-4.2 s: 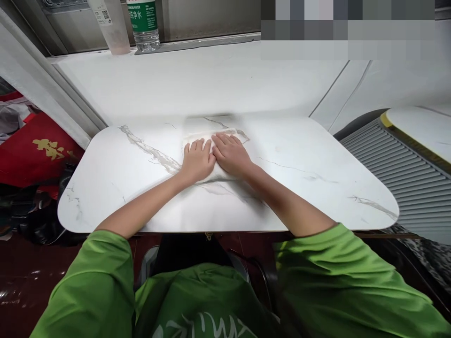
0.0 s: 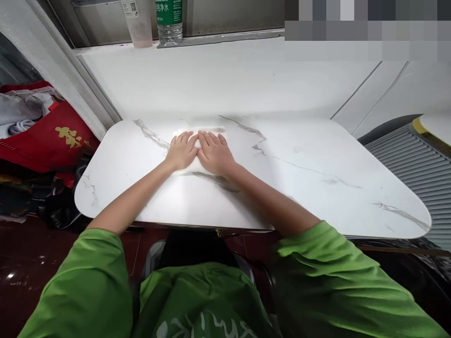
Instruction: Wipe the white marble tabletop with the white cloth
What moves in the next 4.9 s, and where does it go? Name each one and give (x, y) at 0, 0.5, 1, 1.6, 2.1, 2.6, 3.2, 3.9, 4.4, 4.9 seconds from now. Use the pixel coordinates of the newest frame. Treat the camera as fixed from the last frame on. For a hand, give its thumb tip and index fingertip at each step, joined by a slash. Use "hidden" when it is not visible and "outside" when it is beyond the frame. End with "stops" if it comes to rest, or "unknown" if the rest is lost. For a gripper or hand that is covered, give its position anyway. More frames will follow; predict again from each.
white cloth: (198, 153) (176, 193) (167, 146) (170, 127) (154, 156) (119, 190) (141, 138) (152, 138) (188, 191) (213, 161)
left hand: (193, 148)/(198, 137) (169, 184)/(175, 171) (160, 134)/(166, 133) (166, 118)/(169, 114) (151, 150)/(155, 141) (114, 180)/(121, 168) (137, 131)/(143, 125) (148, 133)/(152, 125) (185, 183)/(184, 167) (209, 152)/(209, 142)
right hand: (199, 149)/(199, 134) (173, 188)/(173, 168) (167, 138)/(164, 136) (173, 119)/(172, 120) (154, 152)/(156, 138) (113, 185)/(120, 165) (140, 130)/(141, 124) (153, 133)/(152, 125) (187, 186)/(185, 167) (215, 154)/(209, 142)

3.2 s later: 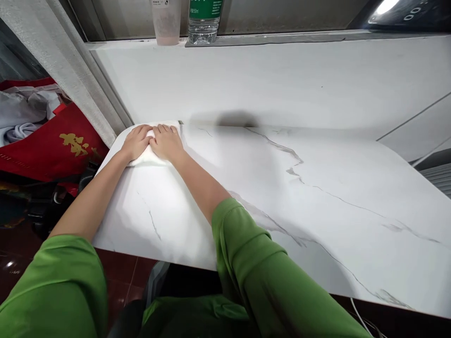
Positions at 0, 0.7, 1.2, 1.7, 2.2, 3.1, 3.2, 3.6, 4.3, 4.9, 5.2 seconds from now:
white cloth: (153, 145) (166, 146) (209, 218) (239, 181) (244, 141) (282, 229) (290, 236) (288, 191) (277, 142) (298, 192) (356, 245)
left hand: (150, 138)/(156, 130) (162, 140)/(166, 131) (207, 210)/(205, 188) (236, 172)/(235, 158) (241, 132)/(241, 123) (289, 222)/(278, 194) (297, 232)/(287, 202) (289, 182)/(284, 164) (277, 132)/(276, 123) (304, 183)/(296, 165) (369, 244)/(351, 211)
right hand: (153, 138)/(154, 129) (168, 142)/(167, 131) (210, 214)/(206, 188) (243, 174)/(234, 158) (248, 133)/(239, 125) (294, 225)/(277, 196) (302, 234)/(282, 202) (296, 183)/(279, 164) (285, 135)/(273, 124) (311, 186)/(293, 166) (377, 250)/(347, 212)

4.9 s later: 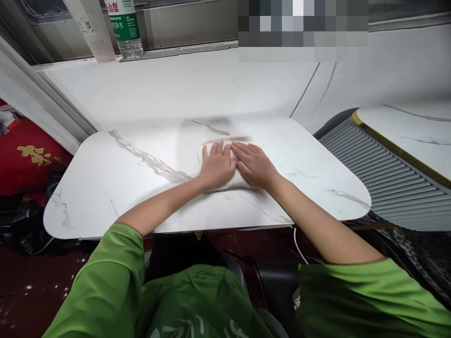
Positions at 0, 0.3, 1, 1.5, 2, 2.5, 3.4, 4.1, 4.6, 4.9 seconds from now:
white cloth: (232, 165) (265, 193) (252, 141) (243, 128) (249, 143) (305, 193) (286, 138) (278, 122) (274, 137) (268, 162)
left hand: (230, 157)/(228, 145) (268, 189)/(262, 171) (250, 134)/(249, 125) (241, 118)/(242, 113) (249, 138)/(247, 127) (310, 188)/(299, 168) (287, 132)/(281, 120) (278, 114)/(275, 103) (276, 130)/(271, 118) (270, 156)/(267, 142)
right hand: (237, 158)/(227, 146) (274, 192)/(257, 171) (255, 137)/(244, 128) (245, 117)/(238, 116) (252, 139)/(246, 129) (311, 187)/(292, 169) (291, 132)/(279, 121) (283, 115)/(274, 107) (280, 133)/(275, 122) (272, 160)/(268, 144)

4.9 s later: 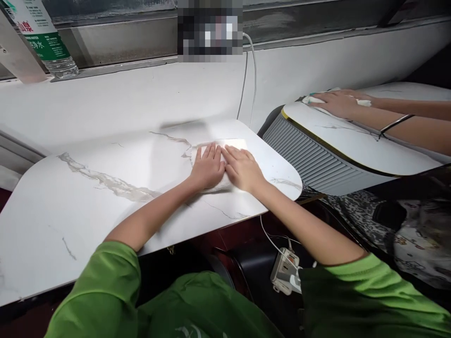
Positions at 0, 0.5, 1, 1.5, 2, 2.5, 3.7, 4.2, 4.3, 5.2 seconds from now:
white cloth: (223, 166) (204, 202) (191, 156) (185, 138) (185, 147) (172, 194) (145, 149) (145, 159) (145, 168) (122, 214)
left hand: (222, 161)/(219, 148) (201, 197)/(199, 177) (187, 148)/(188, 139) (182, 128)/(186, 126) (182, 141)/(182, 133) (169, 186)/(171, 170) (139, 145)/(142, 136) (140, 155)/(140, 145) (139, 163)/(139, 152) (115, 208)/(117, 191)
right hand: (225, 164)/(220, 149) (205, 195)/(201, 177) (190, 151)/(188, 139) (185, 131)/(183, 124) (185, 143)/(183, 133) (171, 190)/(169, 170) (143, 147)/(141, 137) (143, 157)/(142, 145) (142, 166)/(140, 153) (119, 214)/(116, 192)

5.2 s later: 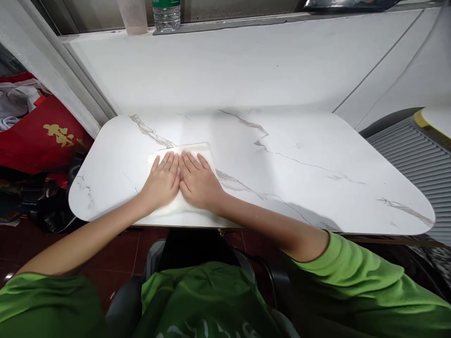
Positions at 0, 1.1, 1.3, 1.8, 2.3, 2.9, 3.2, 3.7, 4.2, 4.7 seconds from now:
white cloth: (180, 180) (171, 131) (167, 145) (125, 192) (116, 184) (130, 137) (131, 131) (137, 140) (167, 187) (190, 183)
left hand: (178, 172)/(178, 157) (168, 125)/(172, 116) (163, 139)/(167, 128) (119, 186)/(125, 169) (110, 176)/(117, 161) (126, 130)/(131, 122) (129, 123)/(134, 115) (134, 134)/(139, 124) (164, 178)/(167, 160) (188, 174)/(188, 158)
right hand: (180, 179)/(178, 158) (171, 126)/(170, 116) (166, 141)/(166, 129) (121, 190)/(124, 169) (112, 180)/(115, 161) (127, 133)/(130, 122) (130, 125)/(132, 115) (135, 137)/(138, 124) (168, 183)/(164, 163) (192, 179)/(187, 159)

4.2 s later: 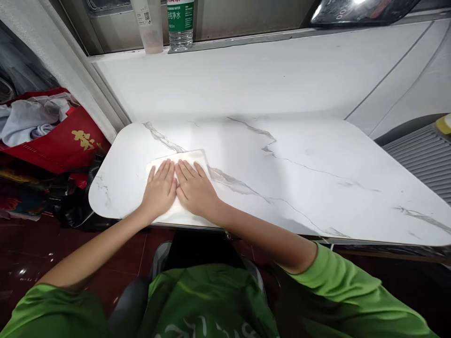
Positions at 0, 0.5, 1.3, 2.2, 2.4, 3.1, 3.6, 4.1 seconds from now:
white cloth: (177, 188) (199, 185) (209, 130) (238, 184) (258, 201) (264, 146) (261, 130) (263, 133)
left hand: (174, 179)/(177, 163) (197, 176)/(196, 162) (207, 122)/(210, 114) (239, 173)/(237, 158) (260, 193)/(256, 174) (265, 137)/(262, 126) (260, 119)/(259, 111) (264, 125)/(262, 116)
right hand: (177, 184)/(175, 165) (201, 181)/(196, 163) (212, 124)/(208, 114) (242, 178)/(235, 161) (264, 198)/(253, 176) (271, 140)/(261, 128) (265, 120)/(256, 112) (267, 128)/(261, 117)

